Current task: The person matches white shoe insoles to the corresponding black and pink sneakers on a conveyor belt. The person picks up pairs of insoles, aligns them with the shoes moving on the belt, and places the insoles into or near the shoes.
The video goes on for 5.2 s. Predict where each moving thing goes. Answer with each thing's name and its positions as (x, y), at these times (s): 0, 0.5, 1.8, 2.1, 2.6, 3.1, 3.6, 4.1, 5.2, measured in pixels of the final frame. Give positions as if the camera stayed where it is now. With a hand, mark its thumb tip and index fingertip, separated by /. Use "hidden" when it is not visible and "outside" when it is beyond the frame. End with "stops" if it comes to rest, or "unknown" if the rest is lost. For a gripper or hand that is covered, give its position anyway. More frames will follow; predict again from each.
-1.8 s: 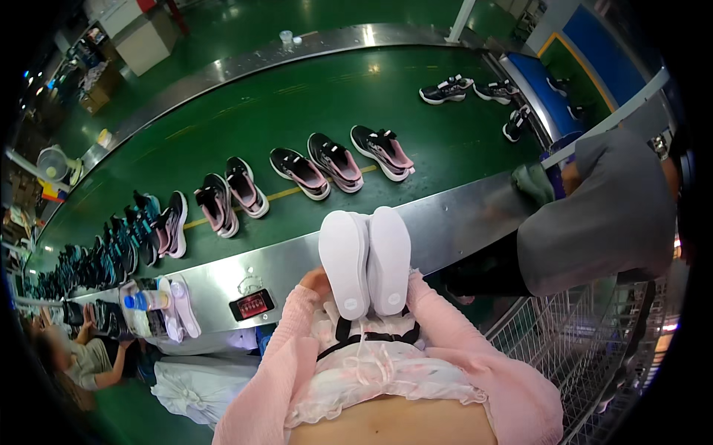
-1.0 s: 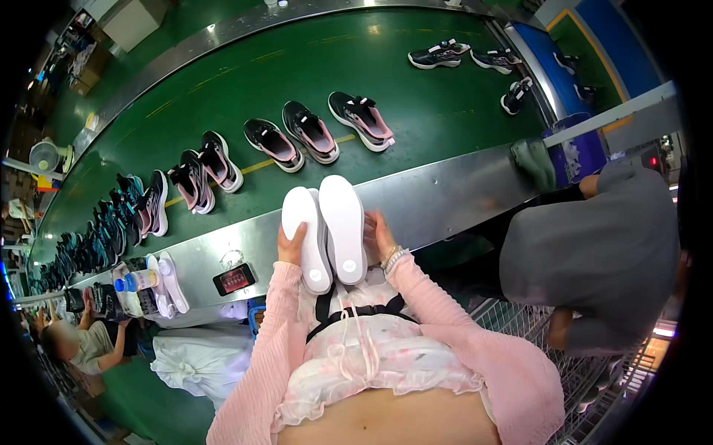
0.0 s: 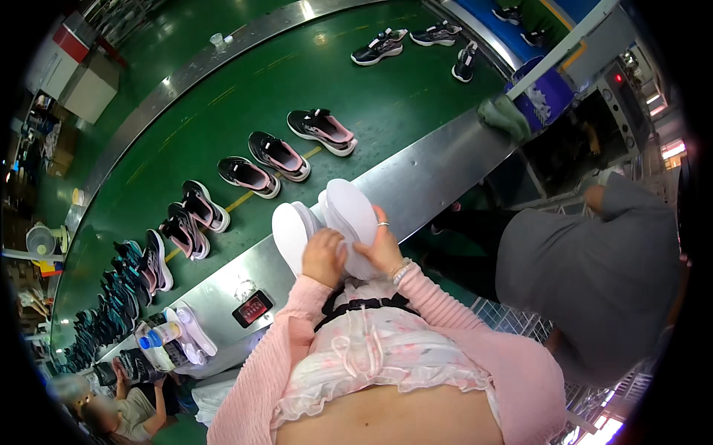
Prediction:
stack of white insoles: (295, 234) (304, 249) (307, 216) (311, 217) (312, 220) (321, 221) (329, 232) (343, 221) (344, 200)
stack of white insoles: (351, 226) (344, 221) (350, 223) (357, 222) (359, 225) (370, 226) (406, 227) (412, 221) (409, 199)
left hand: (341, 250)/(340, 235) (299, 243)/(268, 229) (332, 233)/(333, 217) (359, 227)/(338, 213) (365, 230)/(341, 215) (384, 229)/(368, 205) (324, 231)/(310, 216) (343, 221)/(319, 203) (399, 228)/(395, 194)
right hand: (360, 245)/(376, 209) (404, 225)/(368, 208) (350, 218)/(360, 199) (362, 213)/(362, 208) (339, 192)/(337, 196) (379, 167)/(371, 168) (428, 183)/(420, 184) (407, 226)/(398, 227) (406, 214)/(399, 213)

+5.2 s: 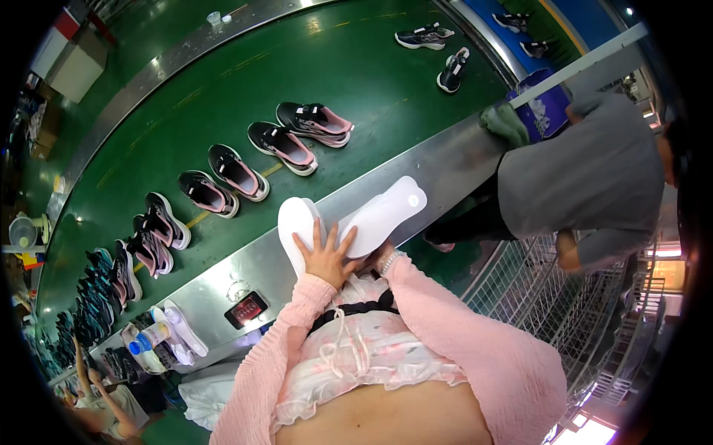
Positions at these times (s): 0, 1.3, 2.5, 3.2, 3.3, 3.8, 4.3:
stack of white insoles: (300, 231) (313, 235) (334, 229) (341, 219) (342, 217) (353, 215) (361, 215)
stack of white insoles: (377, 220) (391, 234) (388, 232) (383, 220) (391, 215) (382, 213) (384, 208)
left hand: (357, 262)/(355, 229) (293, 232)/(299, 230) (324, 227)/(324, 223) (329, 215)/(310, 207) (325, 213)/(314, 206) (314, 210)/(340, 199) (330, 225)/(345, 215)
right hand: (372, 235)/(365, 233) (389, 216)/(380, 221) (400, 238)/(388, 237) (396, 230)/(403, 211) (404, 220)/(405, 207) (394, 208)/(393, 193) (390, 211)/(391, 195)

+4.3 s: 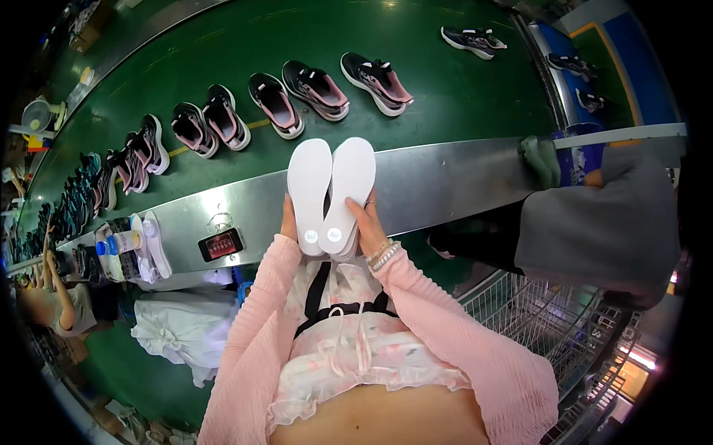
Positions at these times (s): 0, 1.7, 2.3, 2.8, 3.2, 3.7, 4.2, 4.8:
stack of white insoles: (310, 196) (335, 197) (335, 197) (335, 197) (344, 196) (350, 199) (376, 194) (369, 200)
stack of white insoles: (349, 197) (350, 189) (351, 207) (375, 206) (387, 202) (392, 199) (419, 186) (427, 198)
left hand: (289, 194)/(311, 190) (331, 110)/(333, 115) (373, 135)/(375, 137) (379, 158)/(384, 143) (327, 186)/(351, 190) (339, 147)/(341, 139) (311, 141)/(303, 126) (105, 185)/(100, 188)
right hand: (350, 203)/(365, 186) (382, 225)/(367, 216) (398, 212)/(385, 206) (393, 237)/(382, 226) (418, 190)/(401, 183) (407, 196)/(426, 178) (403, 208)/(426, 176) (328, 185)/(332, 173)

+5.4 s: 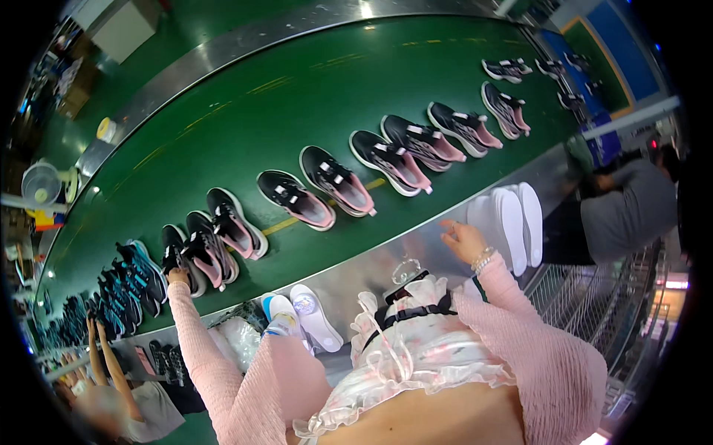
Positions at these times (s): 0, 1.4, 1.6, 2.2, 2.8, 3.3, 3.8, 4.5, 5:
black and pink sneaker: (180, 257) (362, 200) (355, 197) (352, 194) (358, 201) (347, 200) (352, 202) (369, 213) (357, 203)
white insole: hidden (478, 218) (406, 217) hidden hidden hidden (361, 216) (377, 228) (374, 226)
white insole: hidden hidden hidden hidden hidden hidden hidden (550, 215) (452, 207)
left hand: (198, 251)/(194, 253) (367, 210)/(347, 201) (358, 192)/(346, 187) (362, 203)/(353, 199) (357, 221)/(345, 212) (365, 211)/(355, 201) (329, 197)/(330, 193) (349, 233)/(343, 234) (259, 355)/(252, 355)
right hand: (454, 242)/(455, 232) (495, 249)/(496, 233) (429, 233)/(427, 229) (362, 215)/(366, 213) (381, 234)/(377, 222) (366, 240)/(365, 232) (419, 241)/(414, 232) (547, 233)/(564, 210) (456, 207)/(450, 212)

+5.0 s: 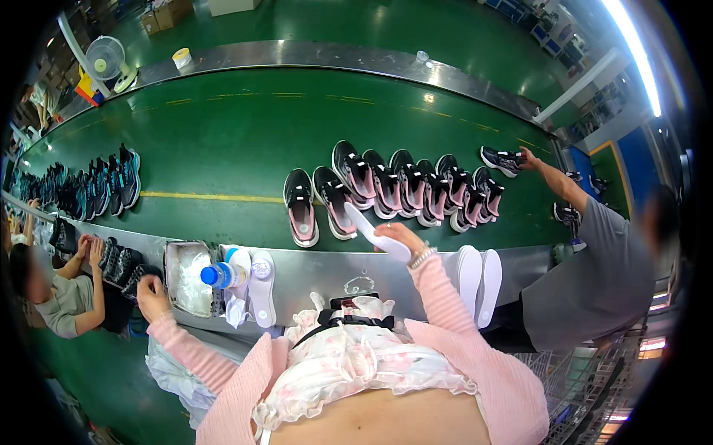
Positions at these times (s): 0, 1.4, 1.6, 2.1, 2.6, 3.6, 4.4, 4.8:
black and pink sneaker: (333, 201) (327, 195) (328, 196) (316, 210) (316, 214) (306, 208) stops
black and pink sneaker: (353, 174) (353, 174) (353, 174) (342, 173) (351, 167) (347, 195) stops
black and pink sneaker: (381, 184) (381, 184) (381, 184) (370, 180) (374, 175) (382, 199) stops
white insole: (377, 233) hidden hidden hidden hidden hidden (306, 224) (306, 224)
white insole: hidden hidden hidden hidden hidden (476, 279) (393, 218) (367, 208)
left hand: (163, 285)/(158, 283) (329, 204)/(323, 200) (326, 205)/(319, 197) (327, 231)/(322, 223) (319, 240)/(317, 238) (293, 190)/(295, 191) (170, 286)/(170, 294) (225, 263)/(224, 258)
right hand: (379, 232)/(374, 237) (327, 221)/(328, 218) (333, 225)/(334, 218) (351, 210)/(354, 203) (364, 201)/(372, 196) (471, 297)/(492, 282) (410, 236)/(412, 234) (390, 218)/(389, 215)

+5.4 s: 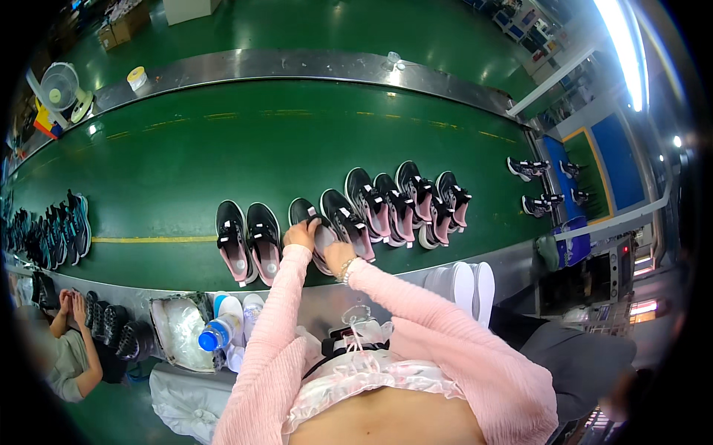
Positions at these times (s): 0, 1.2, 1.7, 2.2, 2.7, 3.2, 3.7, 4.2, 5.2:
black and pink sneaker: (312, 231) (300, 236) (302, 238) (296, 233) (304, 236) stops
white insole: (324, 241) hidden hidden hidden hidden hidden (314, 259) (314, 259) hidden
white insole: hidden hidden (484, 280) (493, 280) (407, 264) (372, 241) hidden hidden (358, 253)
left hand: (316, 219)/(307, 227) (315, 252)/(310, 248) (316, 259)/(310, 253) (296, 225)/(296, 227) (302, 228)/(303, 229) (304, 243)/(300, 246) (201, 353)/(197, 359) (347, 251)/(336, 233) (351, 248)/(346, 244)
right hand: (331, 254)/(333, 255) (395, 291)/(389, 285) (479, 282)/(492, 274) (486, 299)/(508, 281) (412, 264)/(404, 258) (366, 238)/(360, 240) (344, 239)/(346, 239) (344, 247)/(348, 249) (377, 249)/(377, 237)

